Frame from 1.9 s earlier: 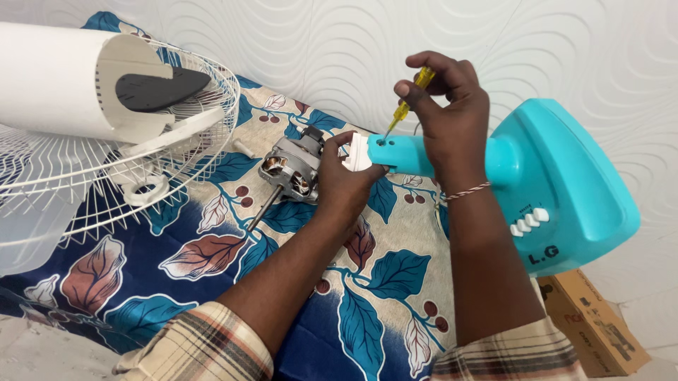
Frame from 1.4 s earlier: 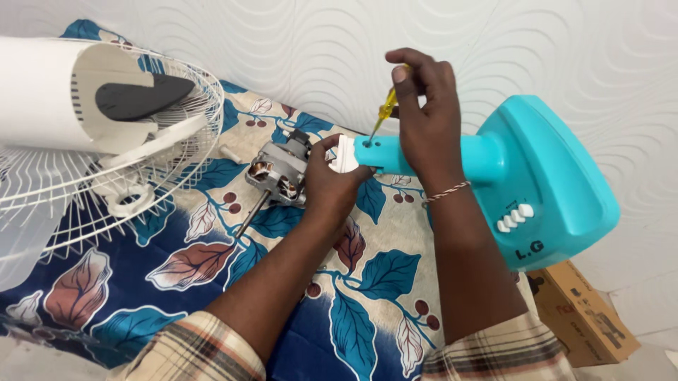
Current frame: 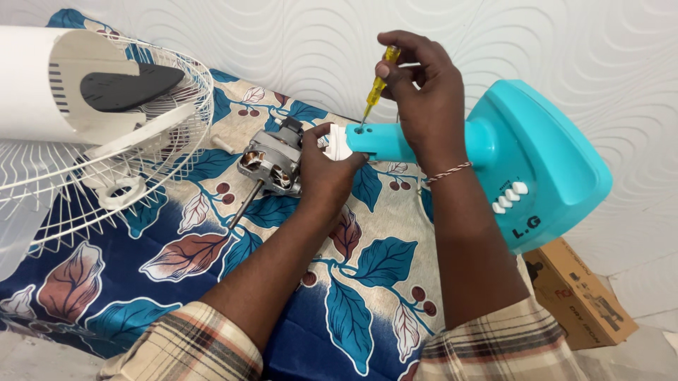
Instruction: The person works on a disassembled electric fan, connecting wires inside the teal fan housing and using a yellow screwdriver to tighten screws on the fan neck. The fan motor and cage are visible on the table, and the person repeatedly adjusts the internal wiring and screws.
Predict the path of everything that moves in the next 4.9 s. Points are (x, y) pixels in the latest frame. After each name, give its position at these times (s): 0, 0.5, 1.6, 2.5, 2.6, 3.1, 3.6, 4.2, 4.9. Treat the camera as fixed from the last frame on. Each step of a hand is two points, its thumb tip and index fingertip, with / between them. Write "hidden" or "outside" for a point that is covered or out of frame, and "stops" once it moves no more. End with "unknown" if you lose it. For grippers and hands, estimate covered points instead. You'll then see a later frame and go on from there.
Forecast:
right hand: (375, 67)/(382, 39) (374, 60)/(378, 43) (396, 56)/(398, 31) (366, 71)/(384, 45) (368, 72)/(380, 44) (378, 72)/(385, 56) (396, 47)/(394, 38) (367, 72)/(370, 50) (375, 55)/(380, 23)

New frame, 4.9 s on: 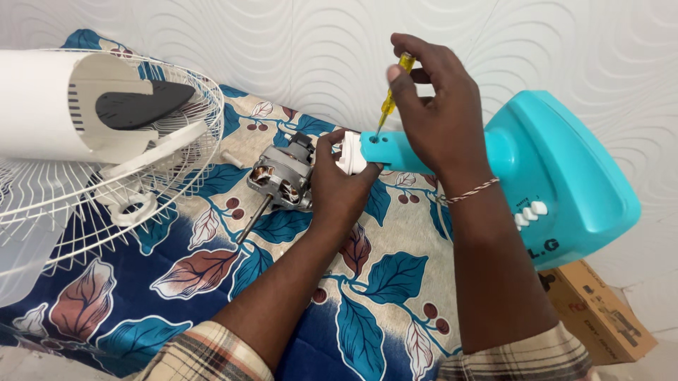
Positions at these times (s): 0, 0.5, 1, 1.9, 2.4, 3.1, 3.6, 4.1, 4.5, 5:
teal fan base with neck and white joint: (532, 173) (531, 172) (532, 175) (534, 159) (523, 170) (536, 158) (527, 149) (524, 143) (515, 130) (506, 125)
yellow screwdriver: (392, 95) (396, 93) (411, 94) (436, 102) hidden hidden hidden hidden hidden hidden
left hand: (380, 163)/(345, 134) (382, 162)/(345, 134) (380, 161)/(350, 133) (351, 142)/(352, 128) (365, 146)/(353, 123) (368, 131)/(376, 139) (377, 147)/(381, 147) (382, 149)/(368, 108) (364, 131)/(363, 127) (365, 129)/(367, 128)
right hand: (390, 68)/(394, 36) (390, 78)/(401, 46) (412, 72)/(421, 46) (405, 167)/(399, 119) (397, 166)/(396, 119) (403, 158)/(406, 112) (395, 150)/(396, 105) (395, 149)/(393, 114) (387, 135)/(381, 112) (385, 124)/(375, 112)

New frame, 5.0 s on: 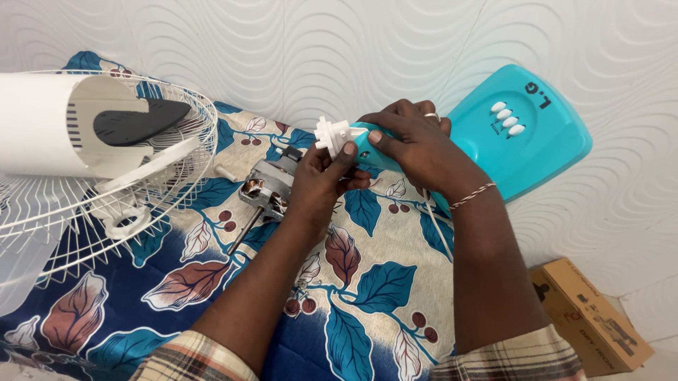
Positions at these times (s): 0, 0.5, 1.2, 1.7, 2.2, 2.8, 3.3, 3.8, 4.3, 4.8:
teal fan base with neck and white joint: (485, 139) (479, 140) (480, 139) (472, 148) (477, 152) (475, 155) (471, 150) stops
yellow screwdriver: hidden hidden (368, 114) (380, 252) (360, 254) stops
left hand: (352, 144)/(354, 142) (357, 151)/(354, 142) (362, 163)/(357, 139) (356, 164)/(354, 140) (363, 165)/(359, 146) (362, 166)/(358, 148) (359, 160)/(360, 149) (362, 164)/(360, 154) stops
right hand: (370, 138)/(361, 127) (368, 144)/(357, 123) (376, 114)/(364, 68) (387, 244)/(377, 228) (319, 305)/(309, 287) (333, 257)/(336, 244) (369, 181)/(372, 174) (368, 177)/(373, 172) (364, 182)/(374, 172) (362, 179)/(373, 178)

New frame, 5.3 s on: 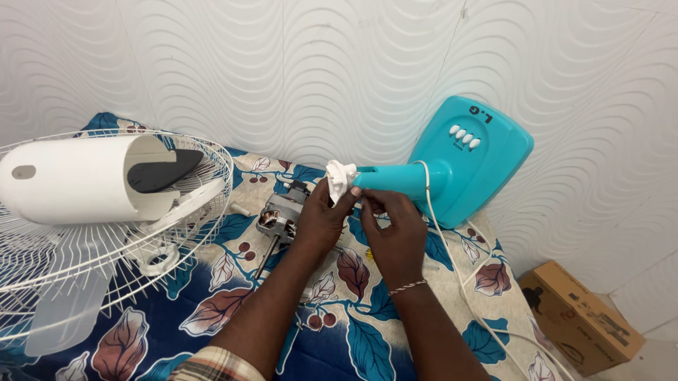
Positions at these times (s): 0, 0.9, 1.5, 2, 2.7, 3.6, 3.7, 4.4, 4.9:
right hand: (363, 204)/(368, 191) (363, 199)/(370, 206) (362, 203)/(370, 196) (363, 201)/(371, 194) (363, 206)/(372, 195) (363, 199)/(374, 199) (362, 202)/(372, 198) stops

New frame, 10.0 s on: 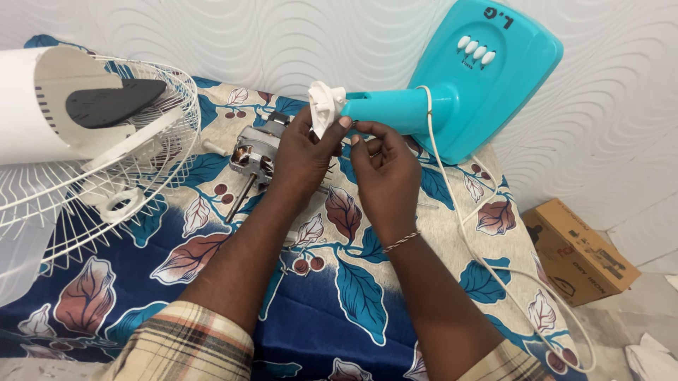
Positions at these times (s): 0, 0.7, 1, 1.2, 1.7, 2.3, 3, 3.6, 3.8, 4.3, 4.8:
teal fan base with neck and white joint: (457, 86) (454, 86) (452, 86) (451, 86) (449, 84) (449, 84) (447, 87) (447, 89) (450, 86) (454, 88) (471, 94)
left hand: (350, 120)/(342, 113) (350, 122)/(341, 116) (348, 121)/(341, 117) (347, 121)/(340, 117) (347, 122)/(339, 118) (346, 122)/(339, 116) (341, 123)/(336, 115) (344, 122)/(338, 116) (349, 129)/(336, 116) (357, 141)/(338, 116) (360, 153)/(343, 119)
right hand: (354, 140)/(356, 128) (357, 140)/(357, 126) (354, 143)/(358, 131) (353, 142)/(355, 136) (356, 141)/(356, 130) (352, 143)/(356, 129) (364, 140)/(350, 133) (365, 140)/(362, 134) (354, 147)/(354, 137) (377, 143)/(379, 139) (364, 155)/(385, 93)

